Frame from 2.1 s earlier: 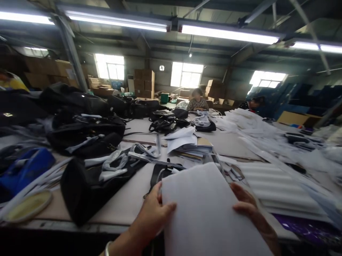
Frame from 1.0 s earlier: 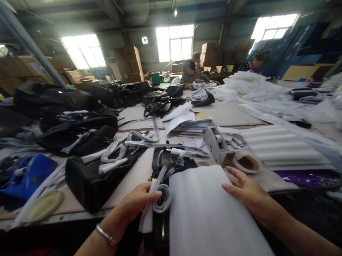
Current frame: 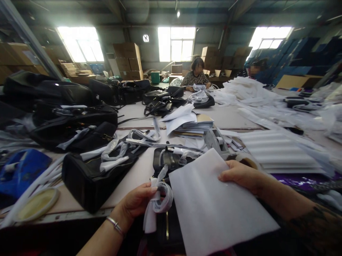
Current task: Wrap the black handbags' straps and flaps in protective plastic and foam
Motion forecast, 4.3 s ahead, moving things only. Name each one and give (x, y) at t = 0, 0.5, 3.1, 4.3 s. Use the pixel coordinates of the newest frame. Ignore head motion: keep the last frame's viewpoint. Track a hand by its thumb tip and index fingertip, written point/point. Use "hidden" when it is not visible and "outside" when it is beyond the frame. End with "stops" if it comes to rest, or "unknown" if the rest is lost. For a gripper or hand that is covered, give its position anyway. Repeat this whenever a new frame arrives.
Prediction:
white foam sheet: (216, 201) (192, 204) (210, 217) (215, 206)
left hand: (158, 190)/(166, 191) (164, 187)/(163, 199) unknown
right hand: (221, 181)/(214, 178) (201, 180)/(199, 170) (190, 175)/(186, 176) (208, 169)/(214, 171)

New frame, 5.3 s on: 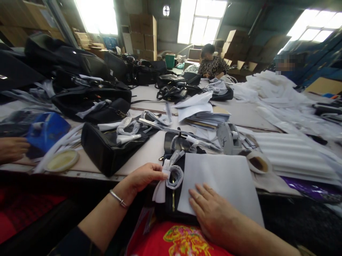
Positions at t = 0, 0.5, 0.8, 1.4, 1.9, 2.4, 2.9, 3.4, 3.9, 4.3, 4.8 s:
white foam sheet: (220, 186) (216, 185) (206, 184) (200, 185) (192, 192) (188, 192) (183, 192) (188, 190) (188, 186) (182, 174) (182, 177)
left hand: (169, 178)/(169, 177) (167, 177)/(169, 177) (164, 177)/(168, 177) (173, 180)/(172, 175) (164, 177)/(164, 178) (154, 183)/(155, 185) (151, 183)/(150, 184) (163, 156)/(160, 164) (161, 160)/(158, 167) (159, 169)/(155, 175) (157, 184)/(151, 193)
right hand: (196, 220)/(187, 200) (187, 200)/(180, 192) (171, 207)/(167, 200) (167, 214)/(172, 218) (175, 162)/(171, 165) (172, 165)/(170, 162) (174, 165)/(169, 161) (181, 160)/(186, 158) (179, 153)/(183, 154) (170, 207)/(167, 188) (187, 211)/(173, 191)

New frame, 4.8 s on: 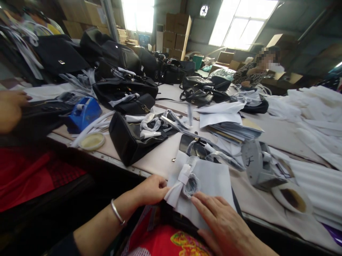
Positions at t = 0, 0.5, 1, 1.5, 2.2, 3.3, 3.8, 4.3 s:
white foam sheet: (200, 188) (204, 192) (205, 196) (239, 211) (241, 211) (217, 191) (219, 190) (214, 190)
black handbag: (193, 149) (193, 149) (193, 149) (193, 149) (218, 208) (249, 210) (253, 207) (210, 152)
rolled white foam sleeve: hidden hidden hidden (243, 215) (239, 193) (287, 239) outside (265, 255)
left hand: (173, 187)/(165, 194) (173, 197)/(168, 201) (168, 203)/(166, 211) (235, 196)/(224, 189) (228, 185)/(225, 181) (230, 233)/(225, 231) (232, 223)/(230, 232) unknown
right hand: (202, 227)/(191, 201) (209, 227)/(197, 206) (215, 230)/(209, 208) (243, 223)/(234, 198) (239, 208)/(240, 186) (270, 242)/(265, 233) outside/(258, 250) (243, 219)/(241, 212)

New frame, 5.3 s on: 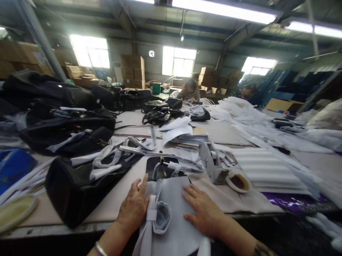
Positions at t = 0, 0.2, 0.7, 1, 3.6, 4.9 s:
white foam sheet: (174, 213) (190, 232) stops
long black strap in plastic sleeve: (181, 166) (181, 166) (177, 154) (186, 141) (195, 146) (212, 177)
left hand: (146, 193)/(147, 178) (150, 185)/(154, 179) (180, 165)/(182, 154) (169, 157)/(172, 162) (177, 169)/(173, 169) (186, 170)/(189, 162)
right hand: (189, 214)/(182, 194) (196, 183)/(191, 171) (179, 156)/(176, 148) (199, 149)/(184, 138) (235, 211)/(225, 196) (239, 194)/(244, 203)

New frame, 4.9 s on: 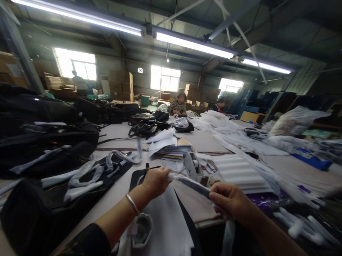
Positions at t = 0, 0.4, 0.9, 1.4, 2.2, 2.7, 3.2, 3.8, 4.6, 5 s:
long black strap in plastic sleeve: (192, 185) (190, 182) (187, 185) (184, 158) (171, 176) (164, 173) (161, 176) (169, 178) (159, 181) (159, 182)
left hand: (169, 180)/(172, 172) (171, 172)/(180, 171) (152, 156)/(157, 149) (149, 155)/(143, 148) (176, 181)/(179, 192) (167, 168)/(167, 175) (144, 116)/(145, 116) (177, 187)/(177, 188) (167, 201)/(170, 199) (164, 199)/(163, 207)
right hand: (208, 195)/(214, 203) (197, 189)/(201, 195) (207, 219)/(203, 222) (195, 184)/(191, 188) (165, 154)/(164, 158) (166, 173)/(162, 169) (175, 233)/(181, 253) (172, 212)/(176, 224) (175, 187)/(174, 200) (170, 202)/(163, 208)

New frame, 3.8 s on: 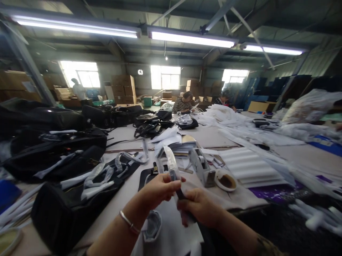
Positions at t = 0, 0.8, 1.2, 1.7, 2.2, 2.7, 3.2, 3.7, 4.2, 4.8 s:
long black strap in plastic sleeve: (174, 174) (164, 177) (164, 179) (170, 183) (171, 179) (163, 180) (161, 187) (167, 185) (157, 188) (163, 185)
left hand: (181, 182)/(182, 183) (173, 196)/(176, 194) (169, 194)/(170, 201) (175, 201)/(171, 211) (174, 207)/(175, 220) (167, 201)/(164, 209) (170, 215)/(170, 225) (169, 211)/(170, 219) (155, 205)/(155, 215) (162, 206)/(160, 215)
right hand: (178, 206)/(183, 217) (180, 182)/(180, 195) (176, 196)/(170, 203) (177, 195)/(174, 203) (171, 198)/(180, 207) (169, 211)/(176, 221) (165, 213)/(173, 221) (166, 214)/(173, 218) (166, 213)/(165, 222) (165, 216)/(165, 218)

